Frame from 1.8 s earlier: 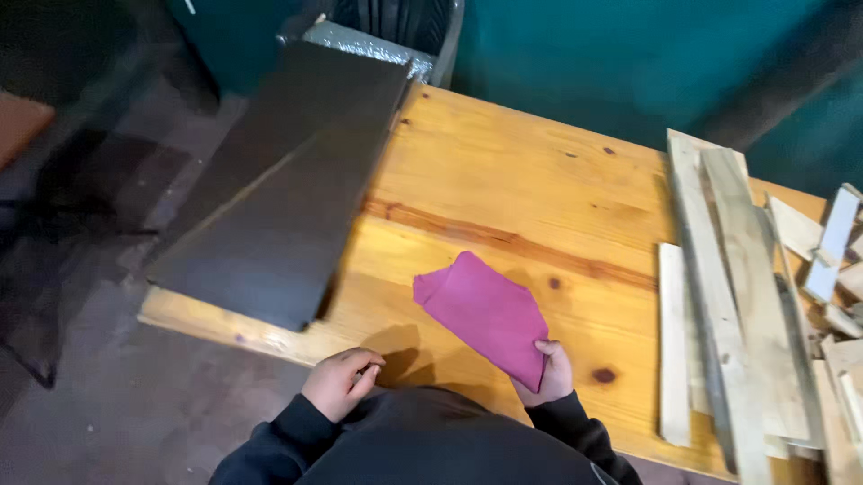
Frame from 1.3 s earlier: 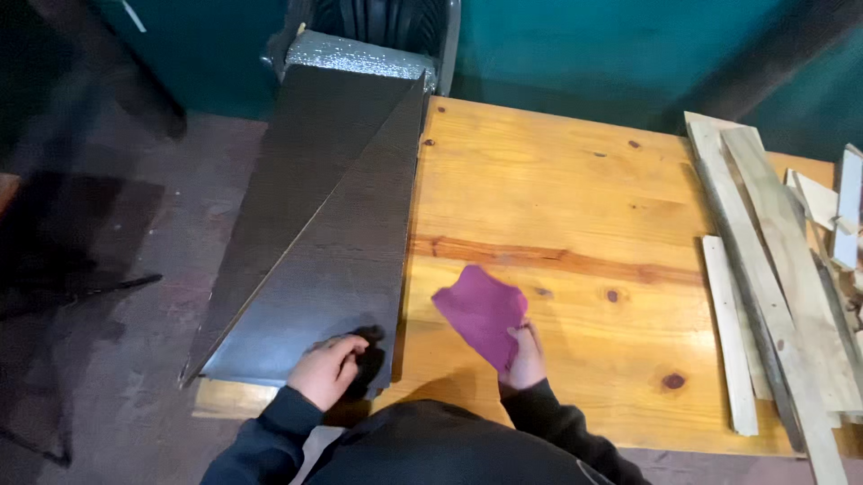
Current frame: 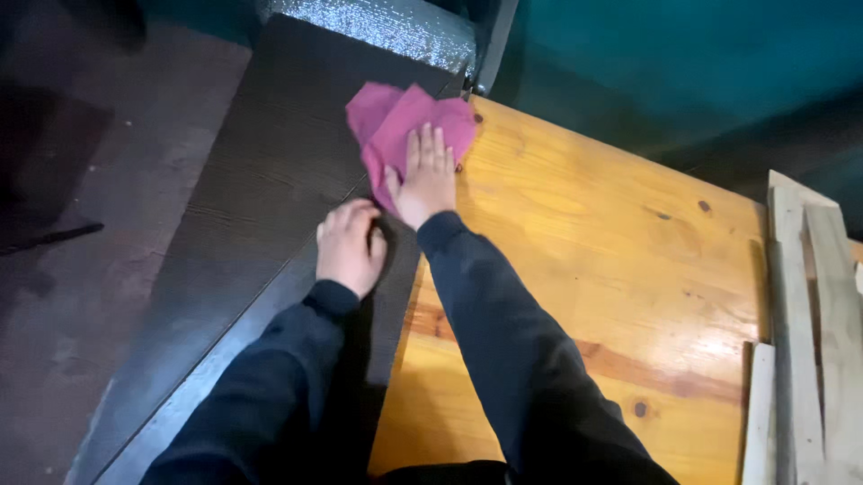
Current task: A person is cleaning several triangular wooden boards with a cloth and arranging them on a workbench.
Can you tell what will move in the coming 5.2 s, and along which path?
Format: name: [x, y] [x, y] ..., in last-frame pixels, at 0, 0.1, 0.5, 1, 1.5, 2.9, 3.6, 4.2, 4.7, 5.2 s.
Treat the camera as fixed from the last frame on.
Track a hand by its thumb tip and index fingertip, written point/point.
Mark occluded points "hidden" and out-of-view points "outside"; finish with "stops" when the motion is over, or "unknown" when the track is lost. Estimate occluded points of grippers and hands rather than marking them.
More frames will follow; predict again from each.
pink cloth: [407, 131] [407, 122] [418, 105] [418, 107] [397, 155] [293, 346] [287, 361] [261, 403] [270, 390] [268, 410]
left hand: [376, 235]/[376, 218] [385, 240]/[379, 218] [384, 243]/[384, 222] [368, 228]/[372, 213] [361, 226]/[363, 209] outside/[196, 474] outside outside/[200, 481] outside outside
right hand: [387, 169]/[414, 131] [385, 154]/[414, 119] [411, 138]/[425, 99] [392, 149]/[425, 111] [388, 209]/[398, 163] [310, 406]/[302, 349] [284, 413]/[278, 350] [242, 438]/[240, 377] [255, 419]/[222, 387] [256, 444]/[218, 418]

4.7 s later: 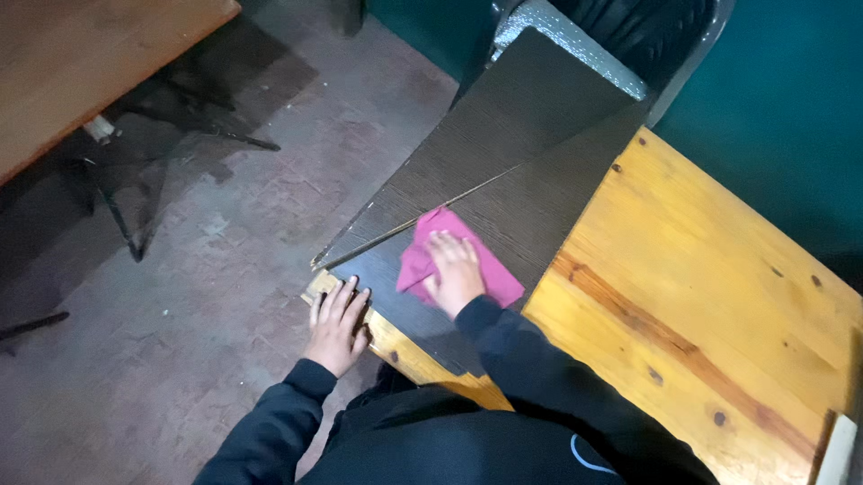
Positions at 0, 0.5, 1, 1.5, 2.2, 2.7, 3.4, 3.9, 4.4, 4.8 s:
pink cloth: [453, 259] [449, 270] [417, 282] [450, 280] [450, 300] [465, 294] [479, 303] [494, 317] [495, 309] [480, 331]
left hand: [361, 330]/[368, 292] [364, 331]/[367, 293] [351, 326]/[353, 288] [359, 323]/[357, 283] [353, 324]/[358, 283] [354, 325]/[356, 284] [355, 326]/[359, 281] [356, 326]/[359, 284] [410, 316]/[414, 282] [449, 320]/[449, 316]
right hand: [434, 276]/[425, 243] [430, 292]/[417, 261] [395, 302]/[381, 279] [429, 295]/[416, 271] [436, 323]/[412, 295] [444, 318]/[426, 281] [460, 325]/[438, 302] [477, 331]/[453, 318] [528, 308]/[524, 282] [552, 328]/[515, 301]

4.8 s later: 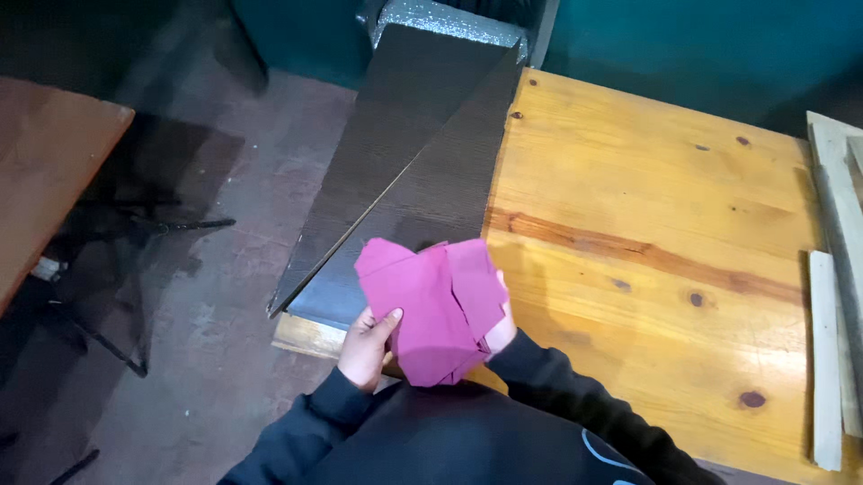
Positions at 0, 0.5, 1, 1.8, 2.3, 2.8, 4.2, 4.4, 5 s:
pink cloth: [431, 307] [474, 308] [603, 348] [803, 422] [827, 411] [849, 416] stops
dark triangular board: [425, 229] [425, 229] [425, 229] [425, 229] [425, 229] [425, 229] [429, 243] [456, 263] [480, 262]
left hand: [398, 309]/[397, 305] [438, 319]/[436, 294] [582, 343]/[574, 315] [759, 373]/[740, 345] [687, 350]/[689, 348] [612, 341]/[616, 340] [368, 315]/[380, 305] [367, 309]/[370, 293] [387, 305]/[389, 302]
right hand: [501, 280]/[463, 269] [537, 337]/[571, 282] [629, 397]/[616, 390] [813, 467]/[808, 444] [836, 439]/[862, 432] [838, 414]/[851, 431] [473, 295]/[485, 290] [495, 294]/[493, 294] [537, 296]/[540, 305]

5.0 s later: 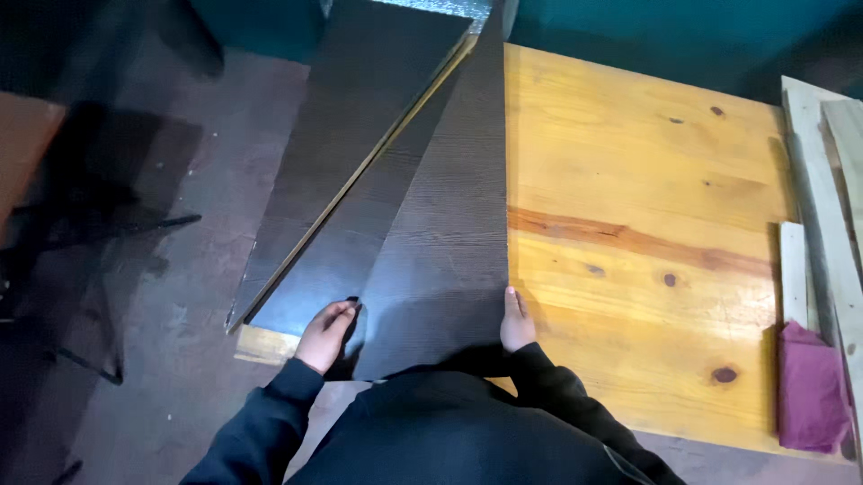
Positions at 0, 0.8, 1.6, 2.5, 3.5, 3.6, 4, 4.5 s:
dark triangular board: [448, 256] [601, 275] [710, 305] [714, 315] stops
left hand: [352, 307]/[356, 302] [495, 327]/[492, 324] [612, 351]/[594, 329] [615, 359]/[608, 328] [633, 362]/[626, 324] [634, 357]/[628, 322] [645, 365]/[641, 344] [692, 379]/[688, 364]
right hand: [508, 287]/[513, 294] [652, 324]/[654, 346] [755, 351]/[750, 355] [751, 358]/[751, 364] [801, 405]/[833, 399] [810, 409]/[857, 401] [828, 420]/[836, 406] [824, 420]/[846, 408]

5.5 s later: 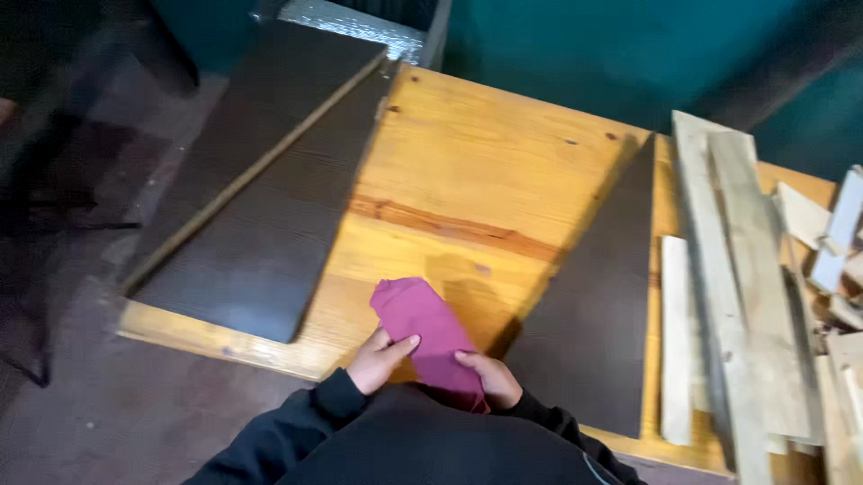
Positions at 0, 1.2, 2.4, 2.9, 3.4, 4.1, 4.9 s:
pink cloth: [429, 339] [306, 266] [315, 268] [338, 205] [278, 173] [337, 127] [339, 150]
dark triangular board: [263, 108] [263, 108] [283, 154] [306, 209] [322, 184] stops
left hand: [416, 336]/[417, 313] [211, 216]/[195, 189] [209, 289]/[183, 263] [202, 346]/[181, 313] [263, 192]/[266, 180] [316, 174]/[312, 149] [304, 160]/[304, 140]
right hand: [454, 353]/[439, 356] [335, 280]/[328, 285] [341, 277]/[338, 281] [359, 232]/[365, 221] [302, 191]/[295, 157] [330, 167]/[337, 140] [347, 201]/[341, 167]

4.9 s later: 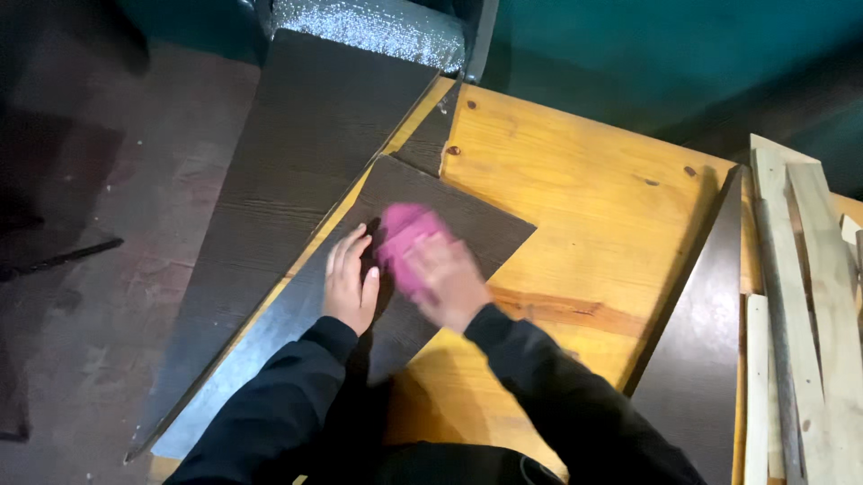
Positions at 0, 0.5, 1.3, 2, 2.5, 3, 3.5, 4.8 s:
pink cloth: [411, 242] [392, 241] [399, 194] [391, 175] [397, 174] [412, 169] [391, 183] [380, 262]
left hand: [375, 267]/[371, 238] [378, 269]/[376, 247] [379, 270]/[375, 247] [378, 269]/[375, 249] [378, 271]/[385, 264] [379, 270]/[385, 271] [384, 276]/[381, 281] [318, 369]/[331, 359]
right hand: [417, 295]/[407, 252] [390, 302]/[385, 262] [405, 243]/[392, 204] [375, 206]/[380, 168] [382, 210]/[387, 169] [400, 204]/[405, 170] [390, 229]/[383, 190] [364, 322]/[367, 274]

